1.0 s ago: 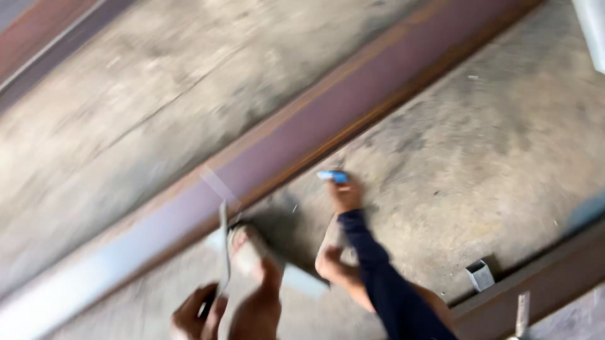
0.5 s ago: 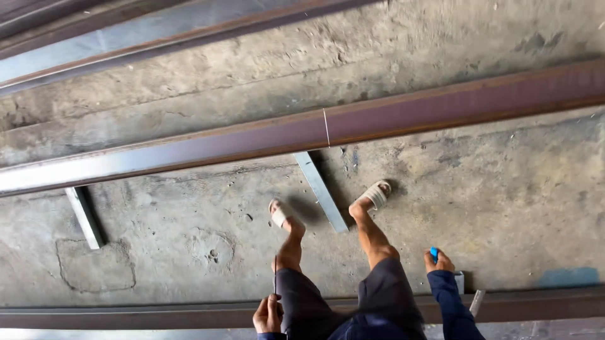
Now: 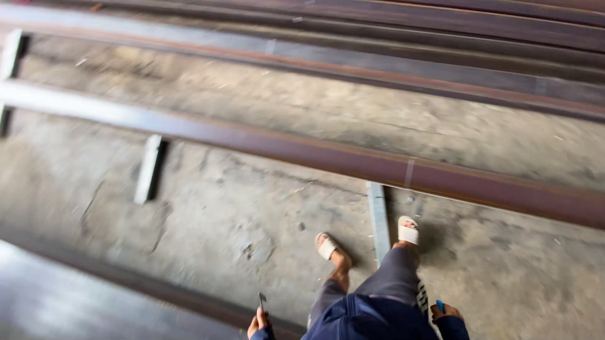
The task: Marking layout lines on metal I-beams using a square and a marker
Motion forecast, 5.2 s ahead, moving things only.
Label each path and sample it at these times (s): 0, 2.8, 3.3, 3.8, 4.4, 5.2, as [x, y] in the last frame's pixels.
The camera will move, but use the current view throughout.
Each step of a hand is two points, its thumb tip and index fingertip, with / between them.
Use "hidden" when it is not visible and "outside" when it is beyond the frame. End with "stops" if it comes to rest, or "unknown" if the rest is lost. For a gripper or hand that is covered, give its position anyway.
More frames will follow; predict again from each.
metal try square: [262, 302] hidden hidden hidden [146, 235] [187, 161]
blue and white marker pen: [441, 306] [331, 294] [295, 266] [290, 277] [271, 196] [204, 167]
right hand: [430, 303]/[432, 314] [326, 288]/[323, 290] [290, 263]/[290, 268] [279, 275]/[281, 278] [263, 197]/[263, 206] [194, 163]/[204, 168]

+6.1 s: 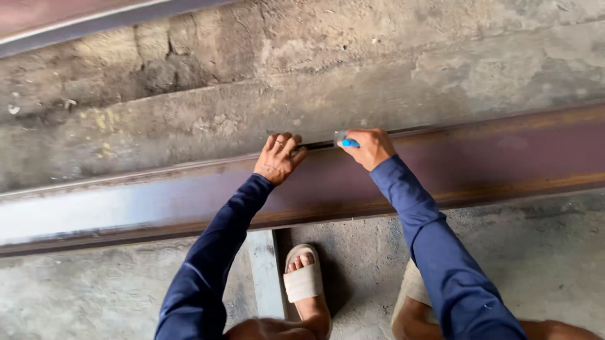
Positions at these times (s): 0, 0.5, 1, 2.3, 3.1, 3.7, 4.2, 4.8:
blue and white marker pen: [349, 144] [378, 131] [337, 161] [340, 155] [336, 157] [338, 156] stops
left hand: [305, 151]/[301, 152] [294, 152]/[293, 153] [292, 153]/[291, 154] [277, 156]/[286, 156] [272, 161]/[270, 161] [307, 154]/[309, 153] stops
right hand: [342, 143]/[348, 145] [360, 133]/[359, 127] [332, 157]/[331, 147] [333, 147]/[336, 149] [332, 147]/[333, 150] [334, 146]/[335, 150] stops

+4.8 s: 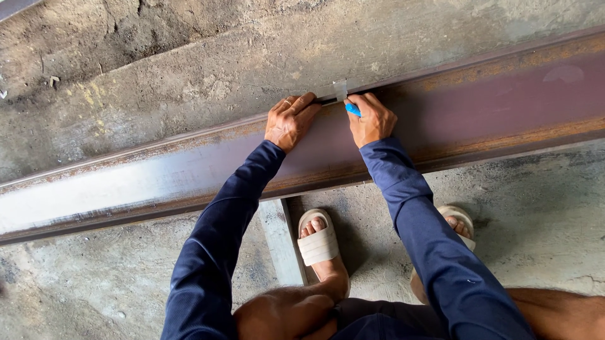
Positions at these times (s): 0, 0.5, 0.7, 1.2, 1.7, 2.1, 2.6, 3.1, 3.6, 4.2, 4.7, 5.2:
blue and white marker pen: [353, 109] [354, 108] [371, 108] [360, 110] [356, 111] [362, 112] [355, 113] [376, 109] [363, 106] stops
right hand: [347, 100]/[348, 102] [347, 99]/[349, 100] [359, 101]/[360, 97] [359, 115]/[363, 106] [356, 113]/[358, 105] [361, 115]/[365, 108] [355, 115]/[358, 107] [369, 109]/[375, 104] [356, 104]/[357, 97] stops

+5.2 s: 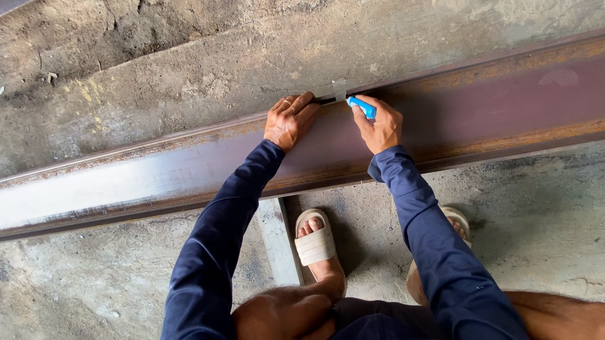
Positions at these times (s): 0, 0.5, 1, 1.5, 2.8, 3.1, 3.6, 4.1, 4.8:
metal try square: [338, 93] [339, 95] [332, 98] [359, 172] [360, 198] [361, 198] stops
blue and white marker pen: [361, 107] [370, 110] [351, 97] [379, 197] [381, 233] [383, 231] [388, 228] stops
left hand: [316, 110]/[316, 109] [316, 110]/[317, 109] [317, 107]/[320, 105] [332, 176]/[327, 177] [330, 203]/[331, 203] [331, 201]/[332, 202] [337, 195]/[323, 197] [330, 188]/[325, 192] [336, 198]/[331, 198]
right hand: [356, 105]/[356, 96] [365, 109]/[364, 102] [341, 98]/[340, 101] [368, 196]/[363, 194] [379, 232]/[370, 225] [381, 232]/[369, 223] [370, 227]/[372, 219] [370, 224]/[372, 217] [377, 223]/[371, 217]

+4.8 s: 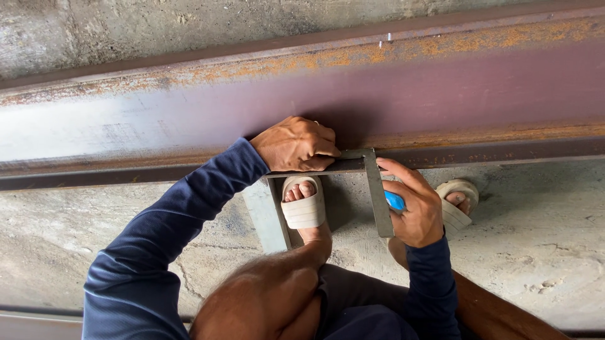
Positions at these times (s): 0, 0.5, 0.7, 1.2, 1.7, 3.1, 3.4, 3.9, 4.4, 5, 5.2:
metal try square: [369, 160] [367, 163] [366, 164] stops
blue and white marker pen: [394, 201] [448, 177] [417, 158] [392, 146] [396, 152] [387, 144] [407, 143] [390, 148] stops
left hand: [335, 163]/[329, 160] [331, 166]/[344, 161] stops
right hand: [379, 195]/[374, 188] [439, 170]/[430, 166] [406, 148]/[406, 152] [378, 140]/[385, 153] [386, 143]/[391, 166] [373, 138]/[391, 165] [391, 135]/[403, 163] [378, 141]/[382, 153] stops

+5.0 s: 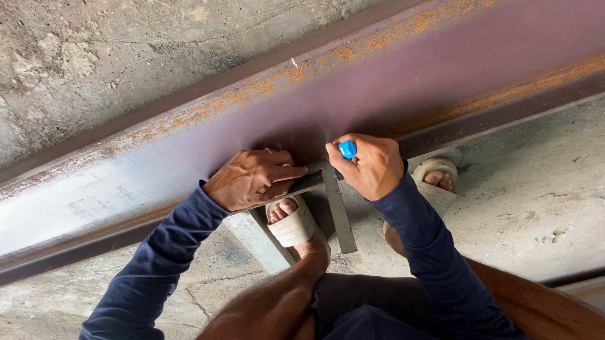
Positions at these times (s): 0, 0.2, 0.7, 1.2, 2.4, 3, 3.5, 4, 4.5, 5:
metal try square: [328, 174] [328, 173] [328, 173] [328, 169] [308, 129] stops
blue and white marker pen: [347, 149] [346, 150] [348, 148] [363, 138] [306, 77] stops
left hand: [294, 182]/[308, 176] [293, 182]/[308, 176] [293, 183]/[306, 176] [294, 182]/[304, 175] [244, 163]/[237, 155] [244, 167]/[235, 166] stops
right hand: [332, 144]/[340, 150] [332, 145]/[338, 151] [332, 143]/[339, 148] [351, 132]/[352, 140] [292, 87]/[317, 84] [291, 88]/[317, 88] stops

